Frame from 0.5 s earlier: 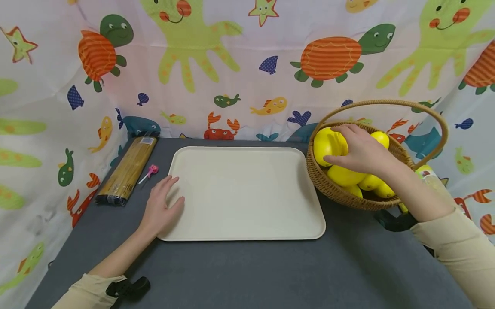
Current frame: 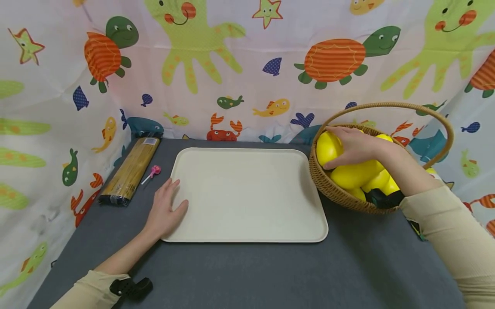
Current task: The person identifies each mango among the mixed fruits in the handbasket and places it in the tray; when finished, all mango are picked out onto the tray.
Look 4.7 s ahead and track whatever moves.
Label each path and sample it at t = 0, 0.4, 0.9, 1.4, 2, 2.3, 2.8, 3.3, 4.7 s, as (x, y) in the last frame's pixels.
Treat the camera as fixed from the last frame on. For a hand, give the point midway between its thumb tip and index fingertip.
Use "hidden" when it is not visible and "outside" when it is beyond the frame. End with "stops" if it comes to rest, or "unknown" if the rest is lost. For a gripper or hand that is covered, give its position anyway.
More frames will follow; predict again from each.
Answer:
yellow mango: (329, 149) (330, 149) (334, 149) (295, 163) (246, 173) (227, 171) (209, 165) (204, 165) (203, 165)
right hand: (325, 146) (326, 147) (334, 146) (297, 159) (247, 169) (228, 168) (211, 162) (205, 161) (210, 159)

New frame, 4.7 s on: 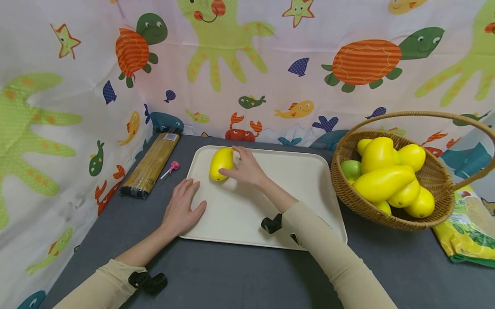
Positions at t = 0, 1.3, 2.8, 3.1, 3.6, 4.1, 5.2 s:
yellow mango: (384, 183) (382, 183) (381, 173) (380, 168) (335, 167) (291, 165) (253, 166)
right hand: (229, 158) (378, 182) (372, 172) (372, 165) (331, 163) (290, 162) (253, 162)

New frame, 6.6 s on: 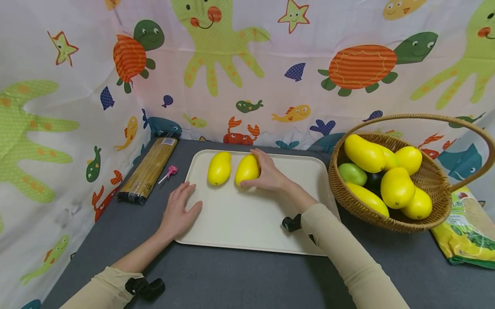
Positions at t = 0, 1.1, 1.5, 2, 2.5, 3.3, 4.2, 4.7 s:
yellow mango: (364, 154) (364, 154) (364, 154) (366, 154) (366, 155) (337, 174) (283, 174) (278, 174)
right hand: (248, 165) (336, 156) (361, 144) (366, 150) (365, 151) (339, 167) (289, 170) (285, 169)

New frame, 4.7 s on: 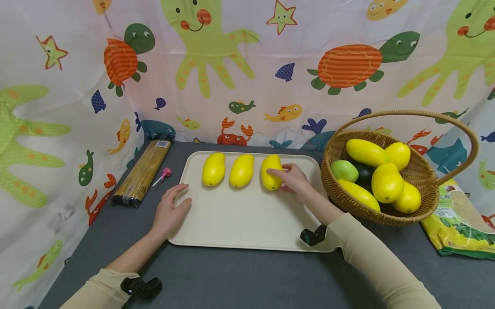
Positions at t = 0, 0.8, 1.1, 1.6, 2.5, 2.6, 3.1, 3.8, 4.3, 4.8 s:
yellow mango: (387, 183) (387, 183) (387, 183) (387, 183) (387, 183) (387, 183) (387, 182) (384, 180) (368, 169) (329, 165)
right hand: (278, 168) (275, 169) (275, 170) (281, 172) (372, 158) (378, 159) (382, 168) (383, 165) (371, 158) (339, 156)

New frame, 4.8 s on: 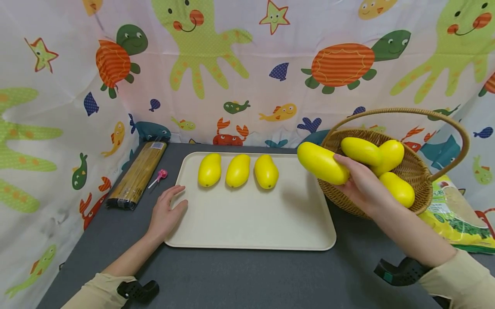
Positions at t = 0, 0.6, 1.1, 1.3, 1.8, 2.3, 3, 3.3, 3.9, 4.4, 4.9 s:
yellow mango: (323, 164) (293, 168) stops
right hand: (333, 154) (301, 163) (302, 168) (302, 166) (298, 166) (299, 167) (302, 184) (316, 173) (369, 143) (367, 147) (365, 151)

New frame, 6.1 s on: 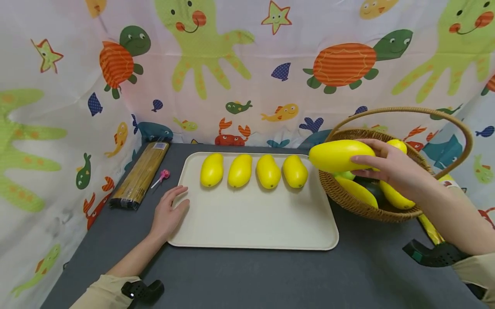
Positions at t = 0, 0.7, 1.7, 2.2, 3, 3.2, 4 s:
yellow mango: (342, 156) (248, 205) (205, 214) (202, 217) stops
right hand: (350, 151) (256, 191) (212, 197) (209, 200) (211, 198) (217, 197) (309, 172)

